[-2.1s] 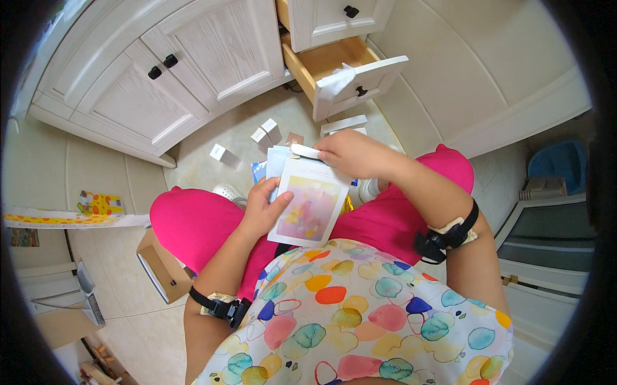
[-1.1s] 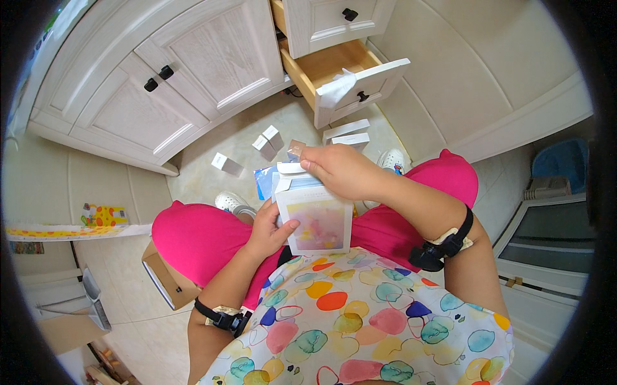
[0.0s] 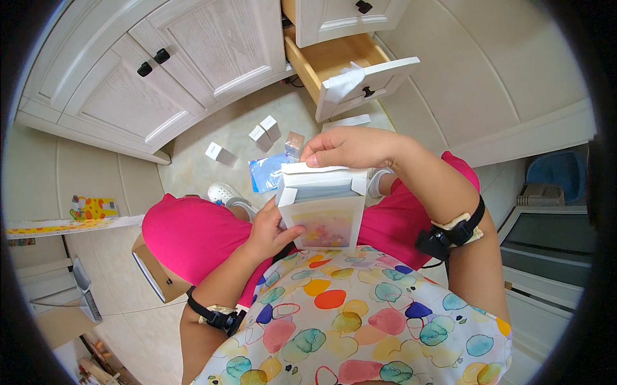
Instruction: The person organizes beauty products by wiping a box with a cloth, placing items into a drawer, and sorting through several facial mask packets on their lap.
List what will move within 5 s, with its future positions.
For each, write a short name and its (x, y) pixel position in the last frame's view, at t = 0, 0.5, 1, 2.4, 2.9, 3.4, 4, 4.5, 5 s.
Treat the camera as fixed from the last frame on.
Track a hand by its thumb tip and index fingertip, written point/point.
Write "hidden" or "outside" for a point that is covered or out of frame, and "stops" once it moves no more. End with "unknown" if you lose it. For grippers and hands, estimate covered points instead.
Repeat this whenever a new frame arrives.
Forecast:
white mask box with pastel picture: (323, 212) (327, 217) (332, 223) (380, 234) (391, 237) (379, 251) (382, 242) stops
stack of blue and pink mask packets: (280, 195) hidden hidden hidden (328, 192) (398, 142) (416, 142) (425, 139) (418, 150)
left hand: (305, 231)/(299, 201) (308, 233)/(303, 202) (312, 228)/(311, 202) (347, 251)/(352, 211) (325, 219)/(327, 199) (353, 160)/(342, 101) (403, 145)/(356, 55) (411, 151)/(389, 104) (400, 165)/(376, 111)
right hand: (307, 163)/(310, 172) (318, 181)/(316, 179) (322, 191)/(308, 185) (424, 255)/(423, 242) (417, 251)/(427, 243) (402, 252)/(408, 245) (404, 251)/(412, 244) (402, 249)/(410, 239) (404, 244)/(414, 233)

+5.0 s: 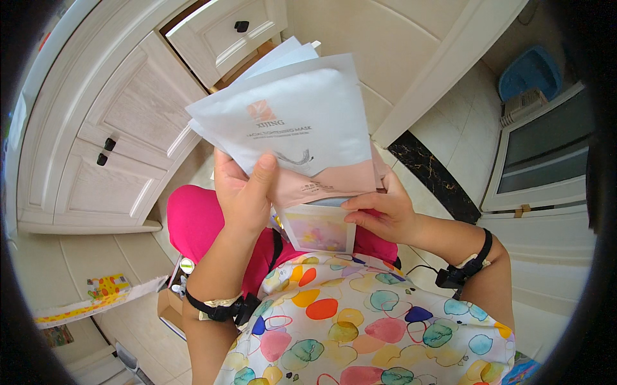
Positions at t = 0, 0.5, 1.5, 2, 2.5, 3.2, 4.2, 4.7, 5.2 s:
white mask box with pastel picture: (318, 227) (319, 228) (317, 232) (317, 235) (315, 239) (316, 239) (318, 243) (321, 241) (324, 238)
stack of blue and pink mask packets: (291, 130) (290, 125) (289, 132) (289, 133) (289, 139) (288, 137) (323, 142) (326, 140) (328, 139)
left hand: (269, 153)/(243, 120) (268, 136)/(232, 101) (270, 145)/(229, 105) (274, 147)/(230, 104) (272, 149)/(233, 110) (279, 158)/(246, 115) (286, 147)/(255, 101) (282, 142)/(265, 108) (287, 173)/(291, 136)
right hand: (348, 220)/(346, 206) (348, 226)/(346, 215) (347, 230)/(348, 217) (357, 200)/(360, 192) (352, 205)/(361, 200) (359, 187)/(351, 182) (358, 221)/(358, 218) (363, 219)/(365, 213) (369, 210)/(357, 205)

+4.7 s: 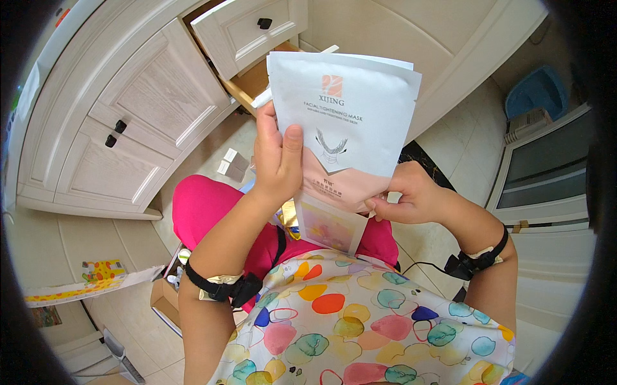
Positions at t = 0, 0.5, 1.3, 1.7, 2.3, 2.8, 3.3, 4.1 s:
stack of blue and pink mask packets: (340, 130) (342, 130) (329, 134) (321, 138) (321, 145) (321, 151) (324, 156) (318, 172)
left hand: (301, 127)/(287, 98) (302, 159)/(308, 126) (298, 174)/(301, 141) (292, 180)/(297, 147) (291, 184)/(297, 157) (292, 189)/(297, 160) (292, 192)/(300, 164) (292, 191)/(295, 167)
right hand: (370, 206)/(372, 201) (376, 198)/(365, 193) (381, 201)/(384, 196) (380, 204)/(380, 202) (377, 209)/(379, 203) (370, 219)/(377, 209) (361, 223)/(378, 213) (359, 216)/(361, 210)

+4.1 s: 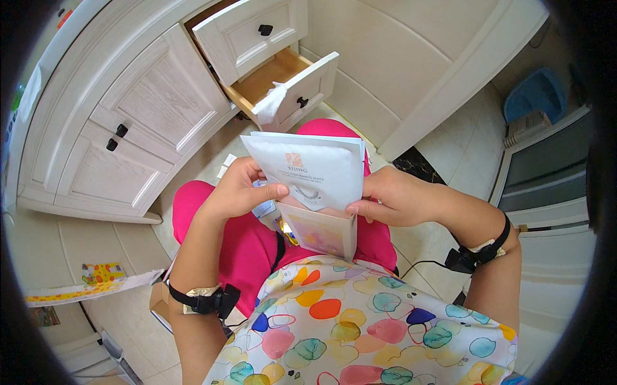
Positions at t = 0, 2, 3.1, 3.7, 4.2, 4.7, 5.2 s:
white mask box with pastel picture: (321, 229) (323, 227) (323, 228) (323, 225) (320, 227) (321, 224) (319, 216)
stack of blue and pink mask packets: (310, 170) (317, 205) (321, 214) (324, 208) (319, 219) (324, 214) (315, 201)
left hand: (285, 190)/(288, 166) (295, 204)/(307, 191) (296, 211)/(296, 204) (301, 203)/(298, 199) (292, 220)/(295, 218) (297, 219)/(304, 212) (278, 191)/(281, 179)
right hand: (352, 213)/(355, 207) (346, 212)/(355, 205) (347, 222)/(355, 211) (350, 216)/(356, 203) (342, 225)/(353, 218) (352, 231)/(357, 217) (357, 207)/(354, 205)

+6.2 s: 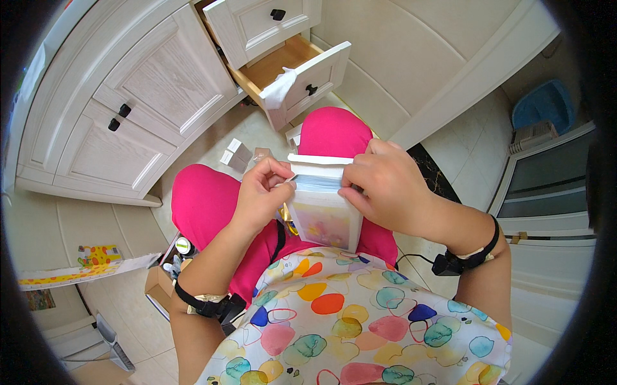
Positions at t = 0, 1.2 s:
right hand: (349, 194)/(357, 188) (362, 205)/(364, 187)

